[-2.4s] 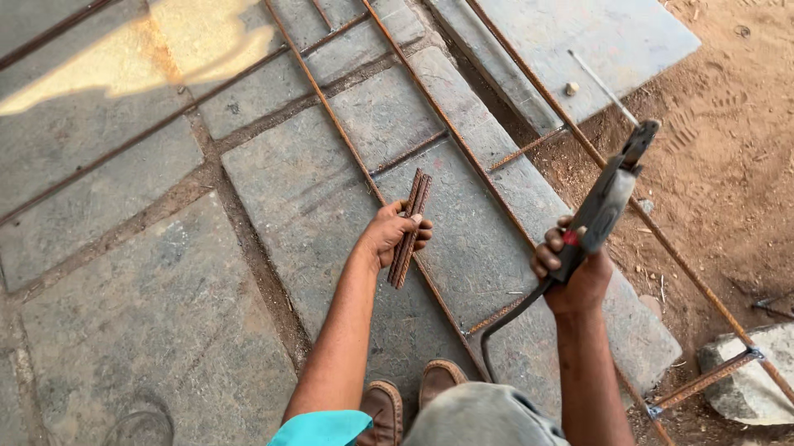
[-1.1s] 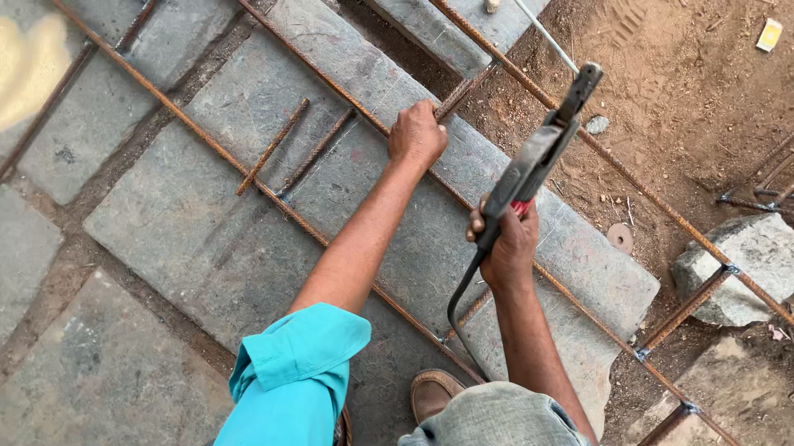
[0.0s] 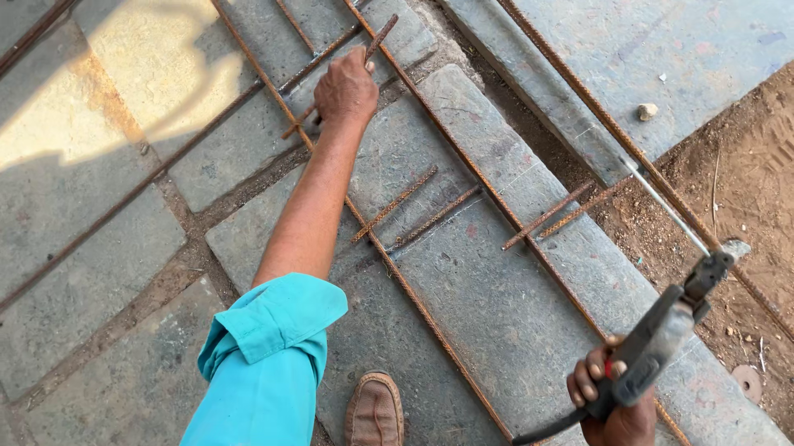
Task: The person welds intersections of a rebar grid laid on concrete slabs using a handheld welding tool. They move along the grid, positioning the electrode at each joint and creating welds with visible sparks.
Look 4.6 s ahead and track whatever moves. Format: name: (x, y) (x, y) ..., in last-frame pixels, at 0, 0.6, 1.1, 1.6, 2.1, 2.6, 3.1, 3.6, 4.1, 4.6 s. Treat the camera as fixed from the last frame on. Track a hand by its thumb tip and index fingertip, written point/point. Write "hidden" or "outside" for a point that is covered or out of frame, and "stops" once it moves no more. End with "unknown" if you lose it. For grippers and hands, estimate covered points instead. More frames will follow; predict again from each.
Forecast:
black welding electrode holder: (655, 341) outside outside outside outside outside outside outside outside outside
short rusty rebar piece: (365, 57) (551, 206) (578, 402) (570, 398) stops
left hand: (370, 66)/(364, 59) (561, 219)/(557, 205) (576, 421)/(576, 393) (562, 412)/(560, 395) (562, 410)/(554, 397) stops
right hand: (625, 367)/(610, 350) outside outside outside outside outside outside outside outside outside

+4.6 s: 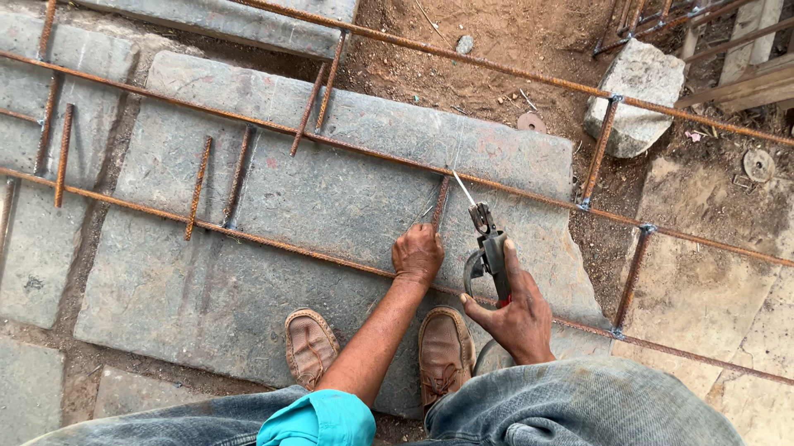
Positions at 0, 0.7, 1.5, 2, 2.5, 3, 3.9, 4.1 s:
black welding electrode holder: (493, 255) (492, 257) (506, 268) (488, 259) (496, 255) (482, 255) stops
right hand: (464, 302)/(513, 241) (463, 302)/(512, 240) (487, 287)/(528, 245) (459, 303)/(510, 242) (466, 296)/(517, 238) (454, 303)/(500, 243) stops

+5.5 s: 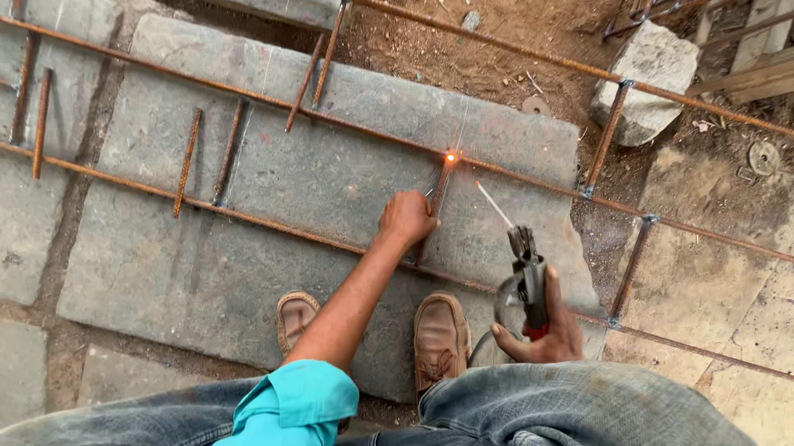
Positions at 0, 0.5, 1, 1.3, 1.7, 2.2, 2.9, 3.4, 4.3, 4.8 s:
black welding electrode holder: (528, 282) (511, 327) (498, 324) (495, 322) (499, 326) (492, 322) (490, 321) (489, 321) (456, 144) (556, 193)
left hand: (434, 222)/(427, 214) (432, 221)/(429, 211) (430, 221)/(429, 209) (430, 217)/(427, 206) (428, 215)/(431, 207) (430, 222)/(431, 212) (435, 226)/(427, 219) (435, 228)/(413, 212) (183, 71)/(132, 16) (290, 86)/(271, 72)
right hand: (497, 331)/(555, 269) (510, 361)/(519, 301) (510, 357)/(506, 302) (509, 355)/(504, 300) (504, 353)/(499, 298) (501, 352)/(497, 297) (506, 356)/(503, 302) (503, 358)/(504, 302) (507, 164)/(444, 134) (559, 194)/(580, 139)

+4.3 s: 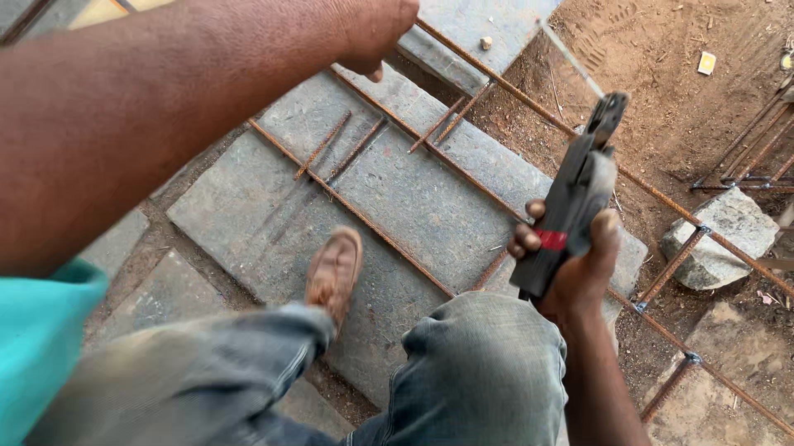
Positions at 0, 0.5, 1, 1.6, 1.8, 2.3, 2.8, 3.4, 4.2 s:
black welding electrode holder: (571, 198) (624, 278) (632, 284) (623, 287) (622, 284) (623, 284) (622, 287) (616, 281) (517, 115)
short rusty rebar piece: (437, 125) (437, 125) (446, 120) (465, 118) (464, 121) (462, 119) (464, 121) stops
left hand: (389, 82)/(379, 39) (431, 122)/(421, 107) (438, 127)/(436, 126) (459, 130)/(457, 125) (455, 130)/(455, 129) (458, 131)/(455, 126) stops
right hand: (613, 221)/(558, 191) (630, 276)/(657, 246) (627, 284)/(664, 268) (618, 280)/(656, 273) (617, 277)/(657, 270) (616, 277)/(661, 270) (615, 280)/(662, 272) (606, 275)/(653, 267) (484, 155)/(541, 93)

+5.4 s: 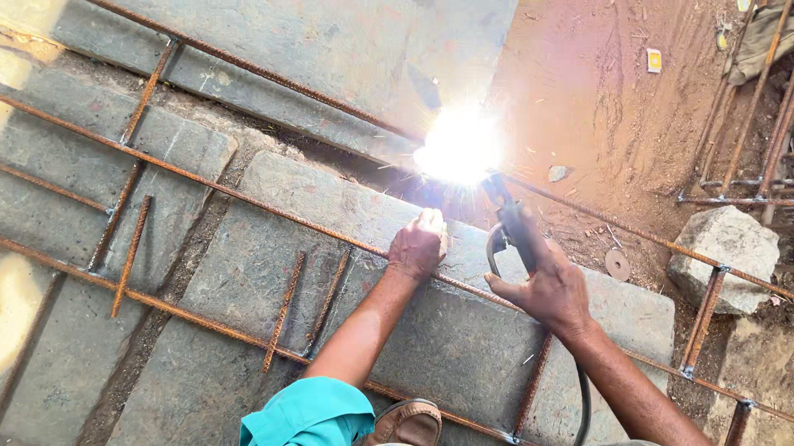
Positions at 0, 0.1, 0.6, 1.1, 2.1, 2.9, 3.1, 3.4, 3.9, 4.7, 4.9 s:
black welding electrode holder: (514, 229) (513, 229) (515, 228) (512, 229) (511, 226) (579, 258) (586, 262) (592, 273) (559, 306) (505, 322) (497, 321)
left hand: (444, 228)/(437, 223) (444, 224)/(437, 222) (440, 232)/(433, 233) (444, 226)/(434, 224) (443, 225)/(434, 223) (426, 258)/(425, 245) (423, 261)/(417, 251) (436, 244)/(412, 242) (434, 229)/(427, 215) (437, 210)/(436, 199) (438, 214)/(436, 200)
right hand: (491, 280)/(528, 203) (491, 278)/(532, 205) (491, 290)/(530, 205) (489, 279)/(530, 203) (486, 277)/(527, 203) (541, 308)/(609, 236) (546, 311)/(615, 241) (552, 322)/(620, 253) (532, 360)/(578, 281) (499, 382)/(511, 292) (493, 383)/(501, 294)

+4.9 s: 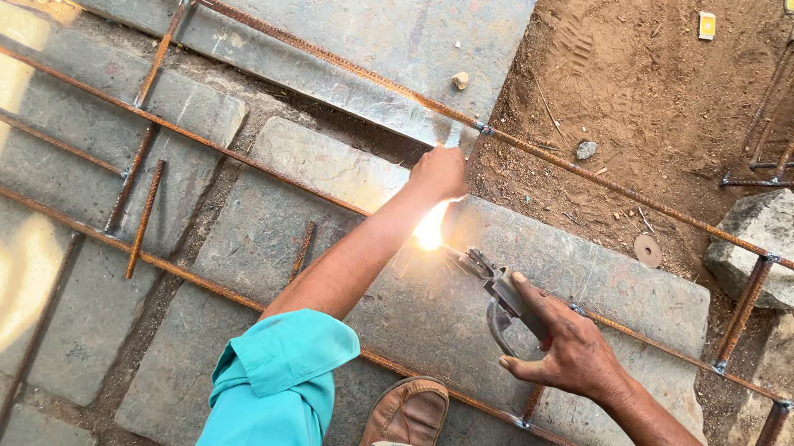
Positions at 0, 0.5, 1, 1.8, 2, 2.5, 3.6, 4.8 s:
black welding electrode holder: (512, 301) (512, 301) (512, 301) (511, 301) (510, 301) (519, 298) (607, 291) (423, 275)
short rusty rebar piece: (301, 256) (301, 256) (301, 256) (301, 256) (301, 256) (301, 256) (300, 300) (309, 287)
left hand: (455, 188)/(454, 174) (456, 197)/(456, 182) (462, 200)/(454, 184) (461, 200)/(446, 190) (464, 197)/(445, 185) (301, 237)/(285, 229) (344, 280)/(337, 272) (346, 281)/(339, 285)
right hand: (504, 364)/(518, 274) (505, 365)/(515, 270) (501, 364)/(517, 273) (498, 363)/(516, 271) (501, 363)/(516, 270) (513, 361)/(531, 267) (585, 345)/(626, 258) (405, 330)/(443, 245)

